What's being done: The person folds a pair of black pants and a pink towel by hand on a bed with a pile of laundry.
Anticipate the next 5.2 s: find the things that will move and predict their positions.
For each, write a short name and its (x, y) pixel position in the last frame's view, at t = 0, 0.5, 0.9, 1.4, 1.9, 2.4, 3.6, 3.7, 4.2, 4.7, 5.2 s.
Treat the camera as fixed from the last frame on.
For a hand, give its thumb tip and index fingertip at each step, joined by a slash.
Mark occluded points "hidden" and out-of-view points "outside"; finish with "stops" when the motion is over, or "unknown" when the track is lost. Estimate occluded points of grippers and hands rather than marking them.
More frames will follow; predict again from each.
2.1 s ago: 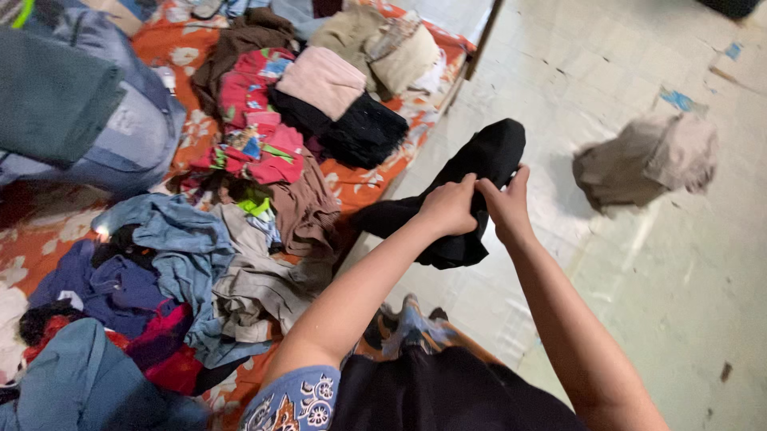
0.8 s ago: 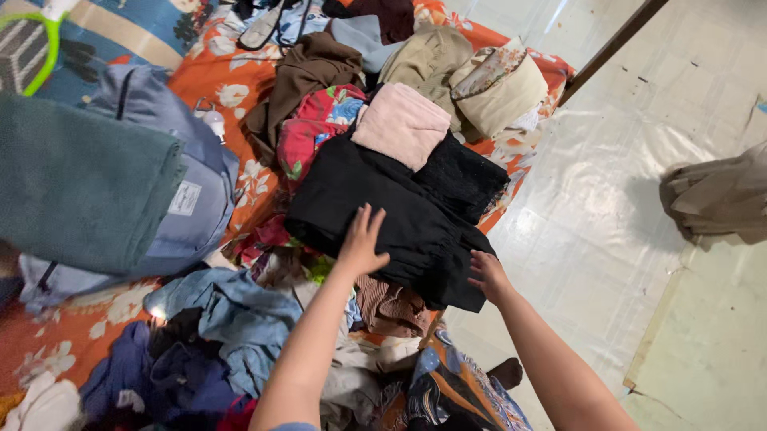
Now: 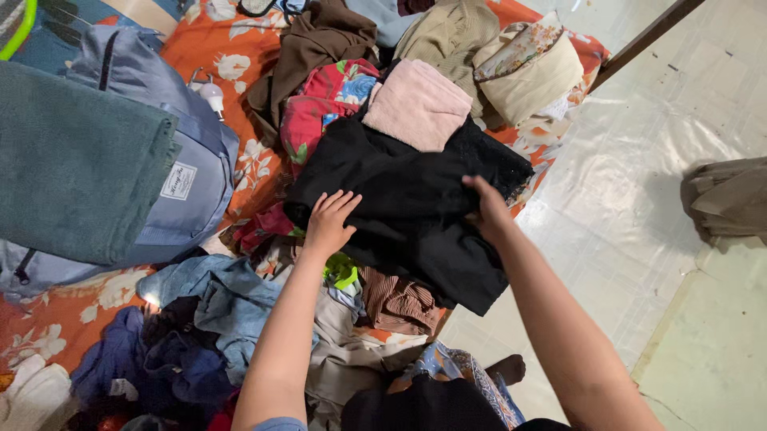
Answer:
black pants: (401, 215) (422, 206) (415, 225) (411, 217) stops
left hand: (351, 227)/(358, 197) (347, 214)/(334, 198) (341, 239)/(356, 220) (400, 220)/(410, 204) (392, 215)/(391, 177) (413, 206)/(409, 184) (385, 216)/(378, 190) (383, 229)/(370, 193) (344, 217)/(310, 179) (401, 209)/(394, 174) (360, 188)/(348, 155)
right hand: (464, 179)/(453, 183) (489, 169)/(487, 160) (500, 261)/(500, 253) (445, 235)/(461, 211) (406, 246)/(427, 215) (407, 248)/(433, 217) (390, 252)/(422, 217) (398, 257)/(428, 218) (410, 274)/(442, 230) (403, 267)/(429, 226) (414, 272)/(432, 241)

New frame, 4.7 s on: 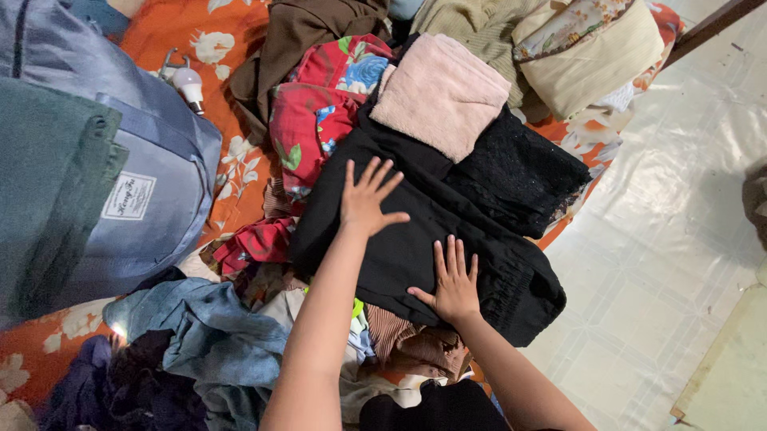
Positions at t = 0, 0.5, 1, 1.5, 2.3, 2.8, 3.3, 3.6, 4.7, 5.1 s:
black pants: (422, 242) (422, 242) (418, 233) (354, 212) (394, 234) (407, 244) (422, 255) (425, 257) (424, 269) (426, 260)
left hand: (406, 219)/(399, 174) (355, 192)/(341, 152) (334, 208)/(295, 194) (257, 174)/(223, 148) (440, 284)/(421, 234) (451, 304)/(446, 259) (471, 318)/(468, 274) (479, 329)/(475, 285) (402, 271)/(382, 226) (407, 295)/(396, 255)
right hand: (408, 291)/(440, 241) (420, 296)/(443, 258) (452, 308)/(456, 276) (419, 301)/(421, 262) (462, 242)/(475, 236) (491, 255)/(486, 251) (492, 262)/(480, 255) (515, 257)/(495, 262) (444, 289)/(464, 251) (418, 316)/(450, 273)

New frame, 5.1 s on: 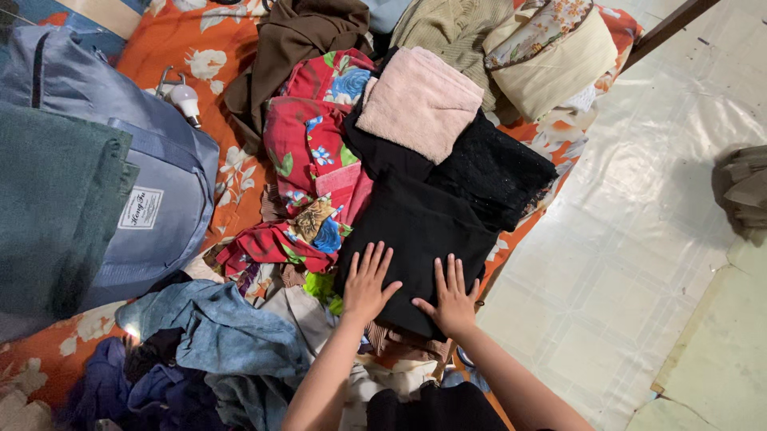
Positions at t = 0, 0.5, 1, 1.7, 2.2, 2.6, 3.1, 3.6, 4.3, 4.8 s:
black pants: (417, 249) (416, 257) (416, 264) (411, 288) (464, 212) (572, 168) (636, 170) (652, 200) (493, 196) (506, 212)
black lace garment: (497, 171) (497, 171) (497, 171) (497, 171) (478, 177) (467, 180) (456, 184) (470, 182) (380, 248) (511, 197)
left hand: (401, 282)/(389, 246) (382, 250)/(348, 227) (377, 255)/(348, 236) (350, 286)/(379, 274) (362, 232)/(412, 214) (432, 206)/(416, 205) (460, 185)/(417, 227) (456, 194)/(458, 191) (344, 286)/(346, 259) (476, 227)/(479, 218)
right hand: (413, 302)/(440, 260) (448, 274)/(482, 263) (448, 280)/(446, 283) (465, 308)/(442, 302) (512, 249)/(493, 233) (608, 216)/(597, 187) (668, 219)/(661, 194) (685, 242)/(672, 219) (523, 221)/(507, 217) (572, 202)/(581, 201)

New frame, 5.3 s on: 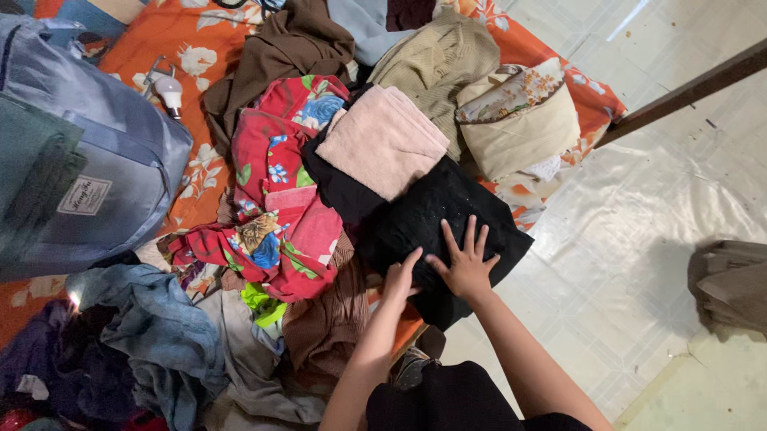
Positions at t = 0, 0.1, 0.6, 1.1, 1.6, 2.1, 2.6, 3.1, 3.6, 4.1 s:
pink towel: (382, 141) (382, 141) (388, 143) (359, 153) (304, 351) outside outside outside outside outside
left hand: (416, 247)/(420, 253) (395, 251)/(396, 265) (373, 171)/(351, 173) (348, 178)/(347, 158) (298, 298)/(315, 259) (349, 394)/(371, 354) (394, 389)/(411, 355) (408, 342)/(410, 319) (429, 359)/(424, 350) outside
right hand: (431, 256)/(444, 221) (424, 263)/(445, 222) (425, 289)/(450, 224) (423, 287)/(448, 222) (422, 276)/(436, 253) (410, 427)/(410, 392) outside outside outside outside

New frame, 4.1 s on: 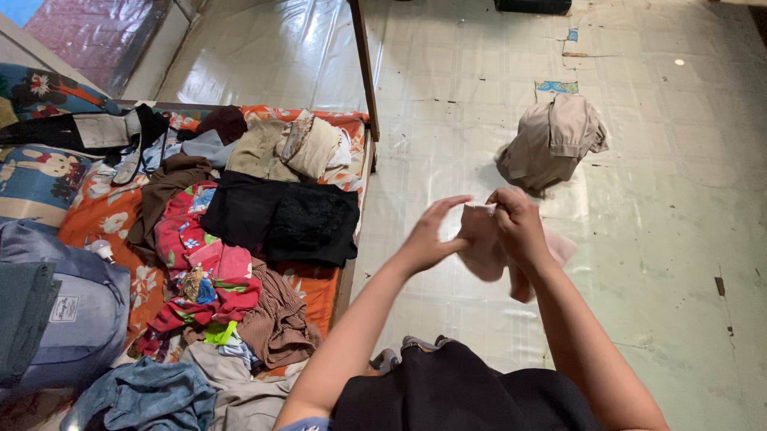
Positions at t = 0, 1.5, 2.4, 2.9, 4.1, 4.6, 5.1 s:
pink towel: (491, 245) (447, 200) (441, 237) (442, 226) (419, 169) (428, 187) (428, 194)
left hand: (464, 244)/(468, 202) (439, 154)/(449, 130) (368, 221)/(407, 243) (398, 235)/(404, 243) (341, 116)/(343, 114) (360, 141)/(358, 115) (367, 159)/(368, 141)
right hand: (501, 206)/(492, 202) (440, 257)/(439, 236) (484, 204)/(472, 204) (491, 201)/(468, 196) (539, 158)/(543, 142) (547, 169)/(553, 147) (536, 178)/(536, 165)

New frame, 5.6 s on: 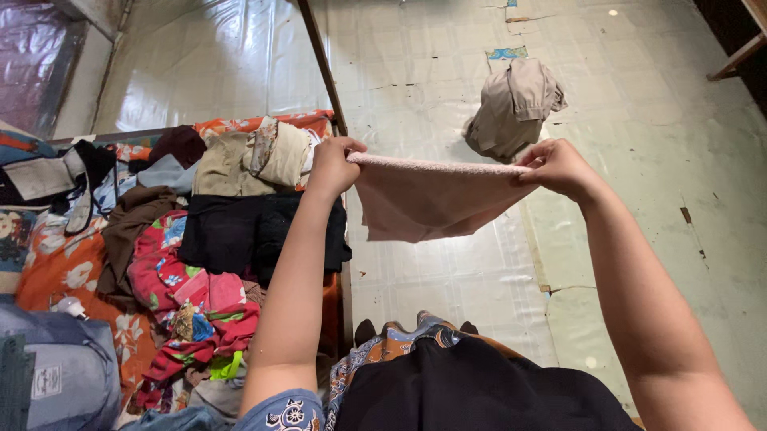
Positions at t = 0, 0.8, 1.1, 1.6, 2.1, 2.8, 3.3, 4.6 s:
pink towel: (434, 195) (451, 185) (421, 196) (396, 180) (405, 213) (450, 248) (438, 226) (453, 218)
left hand: (354, 161)/(362, 147) (395, 179)/(383, 167) (435, 151)/(427, 157) (352, 100)/(351, 108) (340, 140)/(338, 141) (449, 234)/(448, 220) (437, 223)/(440, 210) (392, 239)/(399, 224)
right hand: (519, 183)/(515, 173) (527, 159)/(531, 152) (478, 175)/(489, 152) (452, 229)/(447, 226) (456, 222)/(450, 217) (467, 206)/(460, 201) (449, 220)/(451, 209) (488, 182)/(486, 173)

